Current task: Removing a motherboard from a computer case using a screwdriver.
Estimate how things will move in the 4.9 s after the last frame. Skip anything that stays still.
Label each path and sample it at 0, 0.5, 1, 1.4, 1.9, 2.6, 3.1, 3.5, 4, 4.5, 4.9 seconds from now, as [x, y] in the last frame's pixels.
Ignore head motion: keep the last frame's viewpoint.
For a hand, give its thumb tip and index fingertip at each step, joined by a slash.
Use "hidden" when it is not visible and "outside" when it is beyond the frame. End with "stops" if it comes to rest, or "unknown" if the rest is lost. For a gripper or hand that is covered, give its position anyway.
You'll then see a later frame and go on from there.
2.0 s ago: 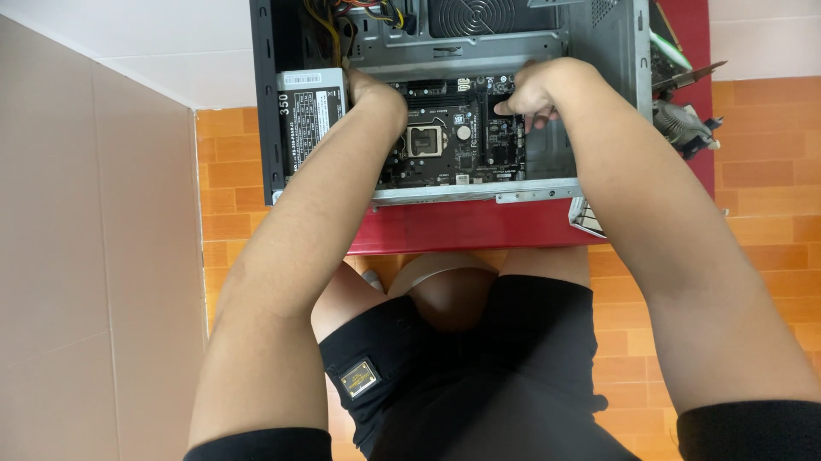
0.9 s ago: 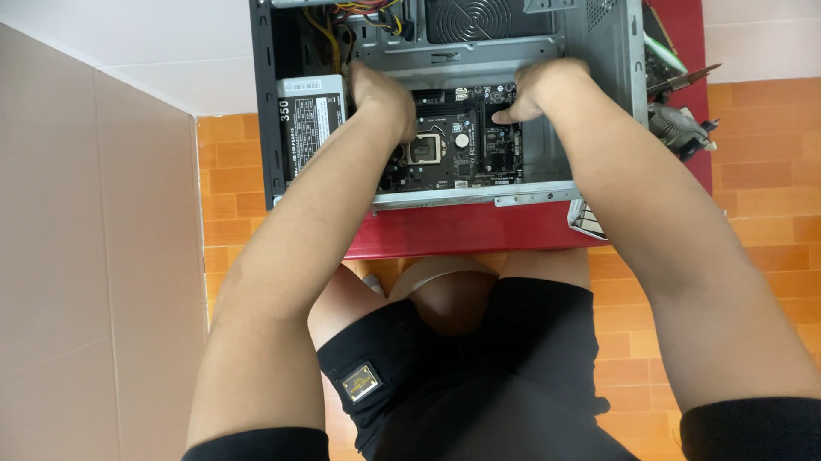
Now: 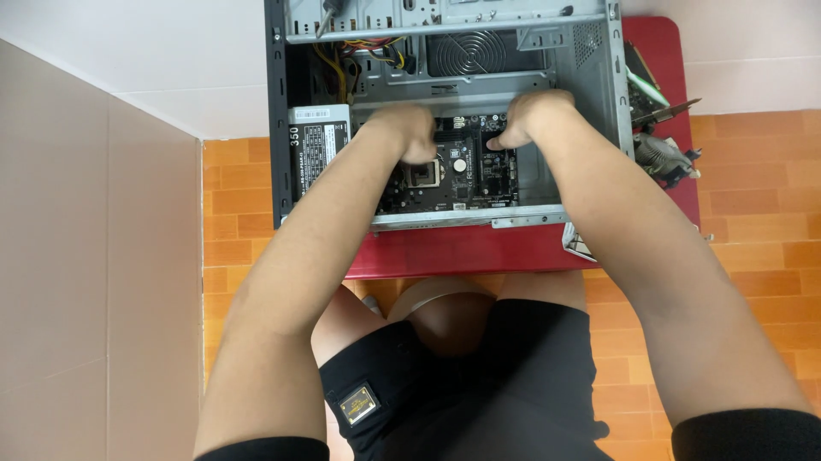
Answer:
left hand: [425, 148]/[418, 148] [402, 133]/[392, 131] [402, 133]/[391, 134] [401, 130]/[393, 132] [406, 130]/[409, 126] [410, 133]/[400, 132] [410, 135]/[400, 133] [408, 134]/[400, 135] [408, 134]/[401, 135] [407, 133]/[401, 133] [420, 125]/[420, 126]
right hand: [486, 147]/[525, 120] [486, 148]/[525, 118] [482, 117]/[493, 103] [489, 117]/[482, 120] [489, 119]/[478, 121] [500, 125]/[479, 125] [501, 126]/[478, 126] [501, 125]/[478, 125] [496, 111]/[479, 110] [487, 118]/[481, 114] [477, 116]/[471, 111]

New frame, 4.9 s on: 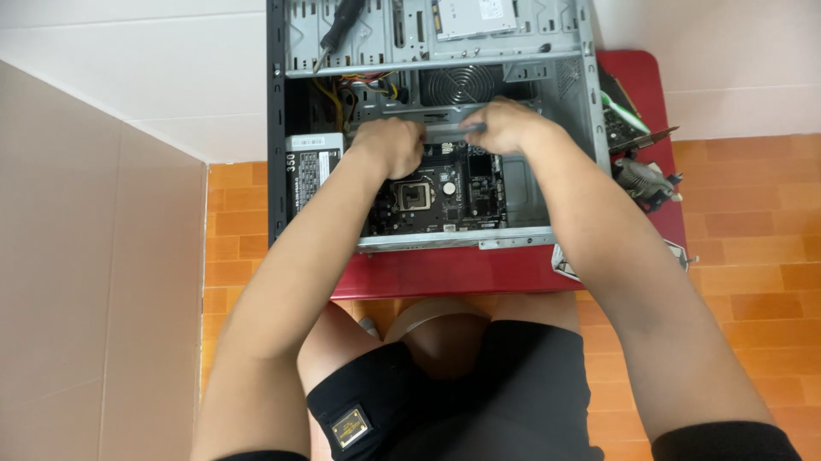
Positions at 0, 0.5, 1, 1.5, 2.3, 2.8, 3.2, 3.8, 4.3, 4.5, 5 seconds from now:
left hand: [415, 146]/[415, 146] [437, 126]/[449, 110] [449, 50]/[447, 51] [451, 47]/[446, 51] [449, 34]/[445, 34] [443, 94]/[436, 87] [437, 101]/[427, 98] [440, 118]/[434, 110] [432, 127]/[431, 119] stops
right hand: [469, 137]/[465, 132] [452, 135]/[461, 111] [454, 133]/[463, 100] [455, 127]/[462, 101] [456, 129]/[462, 111] [453, 120]/[441, 129] [448, 107]/[448, 129] [452, 109]/[449, 120] [459, 114]/[449, 122] [461, 115]/[447, 121] [470, 117]/[459, 125]

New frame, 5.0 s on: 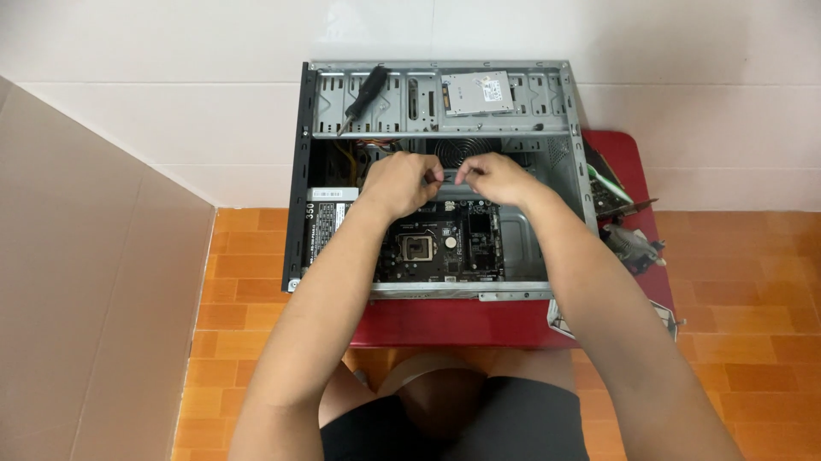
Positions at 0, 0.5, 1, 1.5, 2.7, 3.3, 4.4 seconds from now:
left hand: [434, 189]/[435, 185] [436, 195]/[436, 197] [441, 198]/[442, 198] [441, 201]/[443, 201] [406, 219]/[403, 213] [458, 207]/[457, 205] [452, 211]/[456, 213]
right hand: [470, 181]/[461, 187] [475, 198]/[469, 196] [484, 210]/[467, 207] [490, 211]/[468, 205] [505, 212]/[470, 206] [508, 212]/[474, 205] [498, 211]/[478, 208]

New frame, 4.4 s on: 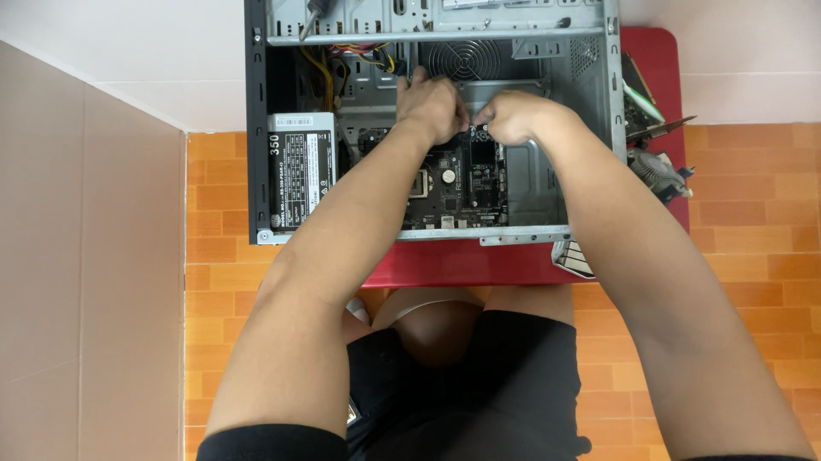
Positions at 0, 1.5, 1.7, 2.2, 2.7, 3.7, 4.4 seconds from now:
left hand: [452, 129]/[457, 132] [458, 123]/[447, 116] [457, 120]/[450, 108] [454, 115]/[448, 113] [451, 122]/[451, 119] [455, 124]/[449, 116] [439, 12]/[449, 15]

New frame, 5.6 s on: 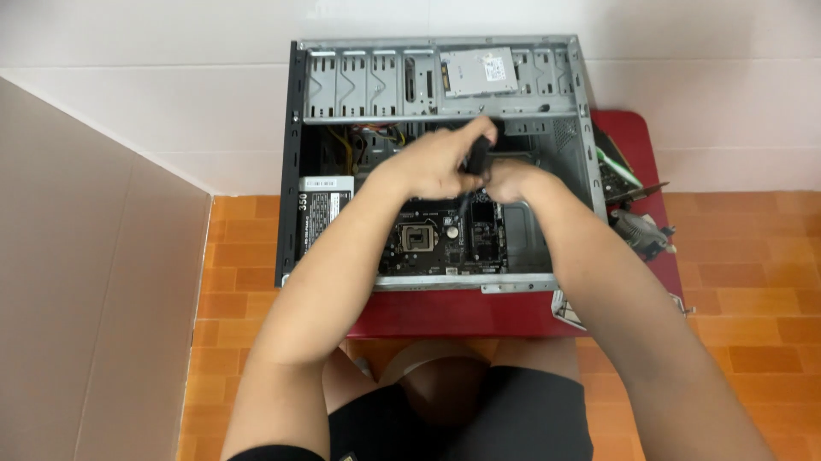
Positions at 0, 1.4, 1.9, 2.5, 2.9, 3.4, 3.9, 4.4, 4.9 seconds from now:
left hand: [477, 181]/[493, 143] [474, 174]/[469, 168] [474, 174]/[471, 165] [477, 171]/[481, 142] [482, 174]/[481, 154] [485, 181]/[480, 161] [483, 175]/[484, 144] [474, 166]/[482, 157] [477, 177]/[489, 162]
right hand: [490, 185]/[484, 193] [494, 186]/[473, 193] [492, 186]/[479, 191] [498, 181]/[486, 179] [500, 168]/[494, 166] [484, 164]/[495, 170] stops

